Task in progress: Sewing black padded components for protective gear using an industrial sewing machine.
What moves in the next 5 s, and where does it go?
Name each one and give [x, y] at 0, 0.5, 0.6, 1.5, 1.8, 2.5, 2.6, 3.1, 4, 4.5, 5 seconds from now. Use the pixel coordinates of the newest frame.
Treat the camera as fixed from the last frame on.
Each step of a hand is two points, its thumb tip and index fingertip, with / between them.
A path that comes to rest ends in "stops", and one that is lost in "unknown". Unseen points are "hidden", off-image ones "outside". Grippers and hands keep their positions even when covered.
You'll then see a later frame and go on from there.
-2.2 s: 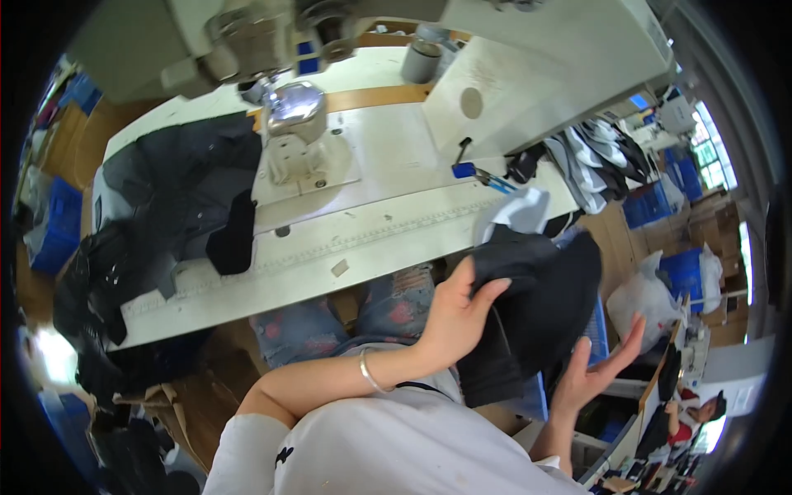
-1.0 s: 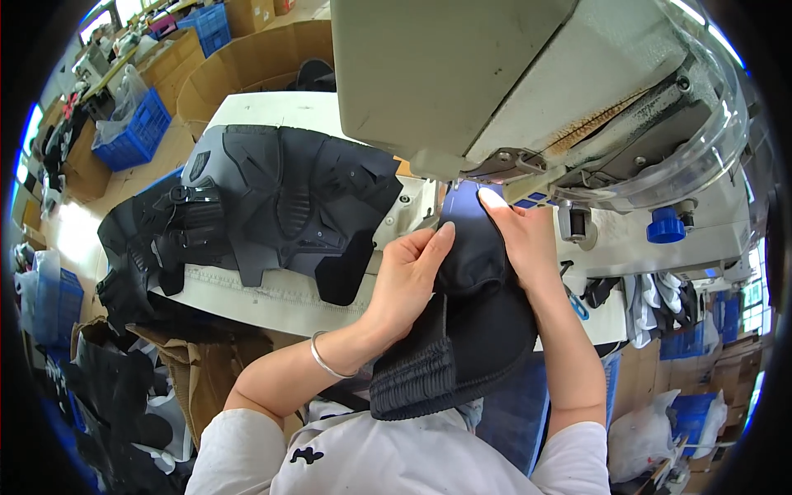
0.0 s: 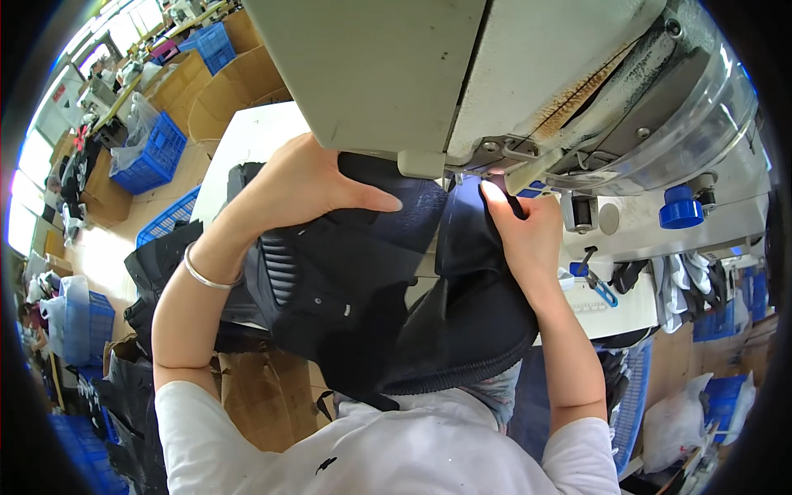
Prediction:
black padded fabric lining with ribbed cuff: [476, 309] [479, 302] [480, 302] [481, 302] [482, 302] [485, 294] [485, 295] [488, 295] [492, 283] [493, 298] [498, 297]
black molded armor panel: [334, 278] [351, 279] [352, 278] [350, 281] [350, 280] [350, 278] [351, 278] [353, 279] [351, 288] [341, 286] [352, 285]
left hand: [389, 205]/[384, 138] [417, 198]/[405, 157] [417, 197]/[404, 156] [417, 200]/[406, 149] [415, 197]/[403, 150] [418, 197]/[402, 153] [415, 197]/[400, 153] [416, 195]/[401, 154] [415, 194]/[396, 164] [418, 190]/[399, 169] [421, 197]/[409, 160]
right hand: [487, 199]/[503, 209] [490, 202]/[509, 189] [488, 203]/[508, 189] [488, 195]/[512, 204] [491, 194]/[513, 207] [494, 180]/[514, 226] [496, 191]/[511, 216] [494, 201]/[506, 201] [493, 212]/[518, 182] [494, 230]/[497, 205] [493, 229]/[491, 214]

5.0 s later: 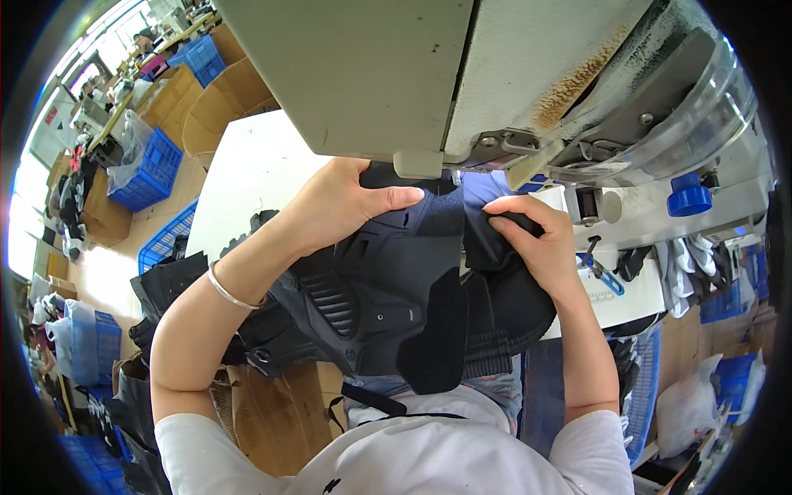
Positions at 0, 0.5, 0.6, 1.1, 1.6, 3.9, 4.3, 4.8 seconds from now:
black padded fabric lining with ribbed cuff: [505, 295] [507, 289] [507, 288] [504, 286] [513, 282] [513, 267] stops
black molded armor panel: [356, 292] [354, 291] [354, 291] [344, 282] [354, 288] stops
left hand: [420, 198]/[406, 161] [415, 187]/[412, 167] [417, 187]/[412, 172] [418, 172]/[399, 174] [420, 176]/[404, 167] [416, 186]/[403, 158] stops
right hand: [496, 225]/[492, 211] [494, 216]/[490, 202] [495, 216]/[492, 201] [483, 240]/[498, 191] [488, 224]/[505, 190] unknown

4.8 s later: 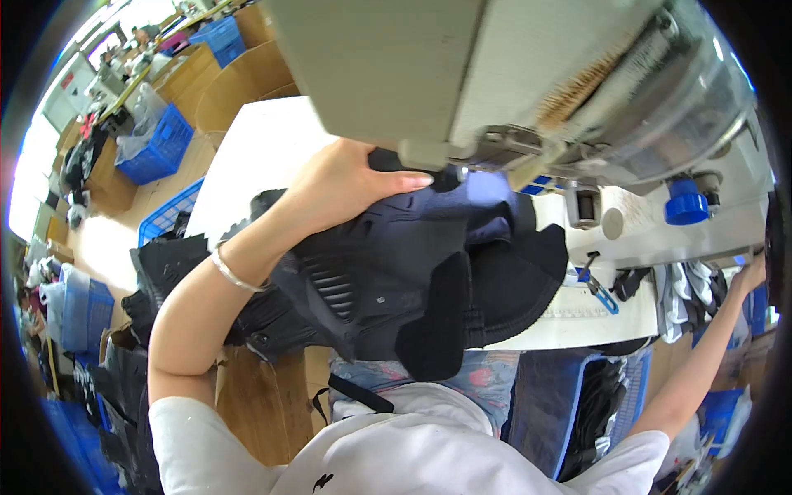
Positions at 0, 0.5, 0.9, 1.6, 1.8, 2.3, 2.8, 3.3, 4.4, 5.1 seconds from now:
black padded fabric lining with ribbed cuff: [511, 270] [511, 270] [511, 270] [493, 290] [494, 290] [513, 288] [509, 292] [514, 284] [505, 283] [506, 274]
black molded armor panel: [353, 282] [372, 248] [366, 237] [344, 267] [324, 276] [339, 284] [347, 293] [352, 295] [340, 265] [352, 273]
black molded armor panel: [158, 270] [158, 270] [171, 283] [167, 259] stops
left hand: [432, 182]/[417, 155] [411, 166]/[369, 134] [194, 237]/[176, 223] [415, 182]/[382, 133] [424, 171]/[400, 182] [421, 171]/[399, 172] [421, 182]/[386, 172] [422, 188]/[359, 187] [423, 168]/[401, 189] [424, 167]/[393, 170]

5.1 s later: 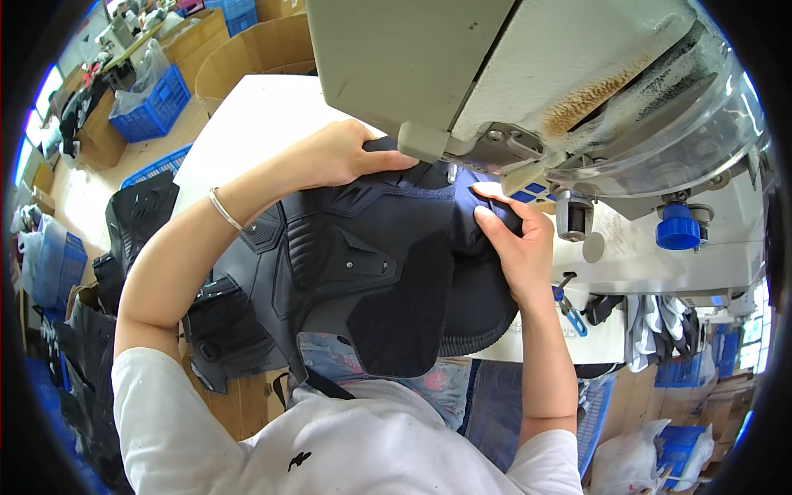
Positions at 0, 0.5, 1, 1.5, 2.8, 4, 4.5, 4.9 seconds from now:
black padded fabric lining with ribbed cuff: [479, 278] [487, 279] [486, 278] [486, 269] [503, 266] [501, 248] [497, 268] [506, 272]
black molded armor panel: [322, 260] [327, 257] [326, 254] [331, 252] [340, 248] [348, 255] [321, 196] [320, 178]
left hand: [409, 161]/[377, 161] [409, 155]/[386, 155] [412, 154]/[390, 142] [414, 153]/[398, 134] [378, 420]/[391, 403] [297, 275]/[239, 216] [245, 139]/[249, 74] [393, 302]/[393, 263]
right hand: [479, 214]/[479, 195] [486, 205]/[500, 217] [482, 211]/[499, 217] [490, 198]/[495, 208] [505, 344]/[503, 285] [499, 274]/[496, 251] [450, 311]/[473, 287] [464, 324]/[489, 290]

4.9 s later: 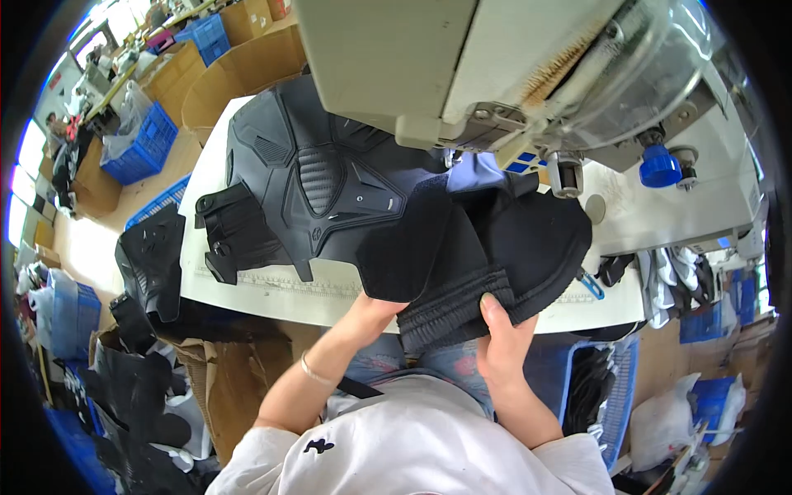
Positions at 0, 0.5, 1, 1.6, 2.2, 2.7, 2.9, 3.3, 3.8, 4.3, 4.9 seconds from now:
black padded fabric lining with ribbed cuff: [514, 247] [520, 236] [492, 252] [507, 244] [523, 232] [522, 229] [484, 244] [505, 235] [503, 235] [489, 243] [486, 240]
black molded armor panel: [324, 186] [335, 187] [327, 203] [321, 208] [322, 215] [324, 209] [295, 215] [331, 205] [322, 195] [325, 160] [316, 156]
left hand: [411, 293]/[406, 257] [425, 292]/[425, 253] [403, 254]/[425, 231] [414, 265]/[432, 241] [424, 266]/[440, 240] [426, 252]/[442, 222] [403, 209]/[401, 183] [426, 254]/[448, 223] [421, 254]/[435, 235] [382, 227]/[413, 207] [377, 215]/[412, 194]
right hand: [481, 303]/[501, 267] [478, 268]/[490, 238] [456, 282]/[480, 260] [461, 281]/[486, 254] [475, 272]/[496, 245] [475, 258]/[496, 231] [460, 261]/[485, 238] [455, 258]/[475, 238] [449, 259]/[465, 241] [432, 258]/[456, 240] [428, 257]/[451, 238]

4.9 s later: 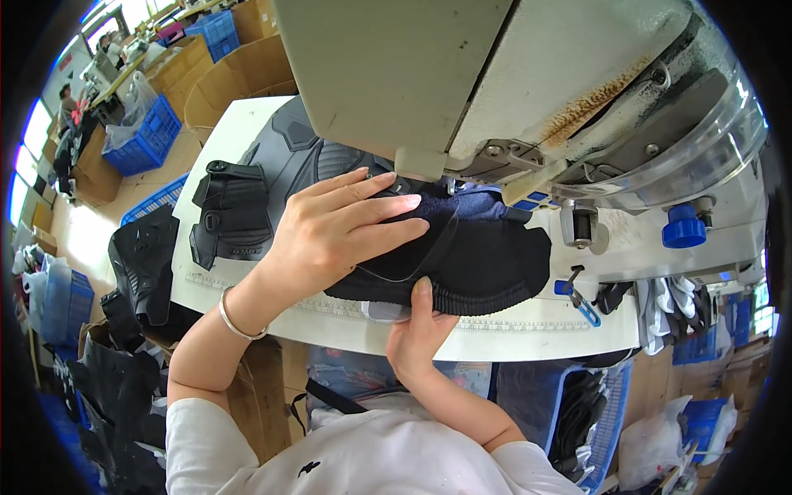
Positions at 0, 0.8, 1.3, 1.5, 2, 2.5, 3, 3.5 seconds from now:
black padded fabric lining with ribbed cuff: [483, 260] [479, 258] [396, 304] [390, 320] [501, 358] [496, 363] hidden [187, 479]
black molded armor panel: [307, 173] [308, 171] [277, 227] [258, 291] [329, 317] [242, 314] hidden [146, 483]
left hand: [371, 238]/[410, 219] [369, 233]/[408, 216] [280, 245]/[280, 224] [267, 260]/[269, 244] [318, 297]/[311, 259] [278, 286]/[273, 245] unknown
right hand: [422, 282]/[447, 262] [421, 277]/[451, 259] [373, 353]/[389, 307] [359, 376]/[368, 327] [485, 390]/[438, 380] [462, 415]/[423, 390] [354, 354]/[345, 348] [357, 351]/[353, 347]

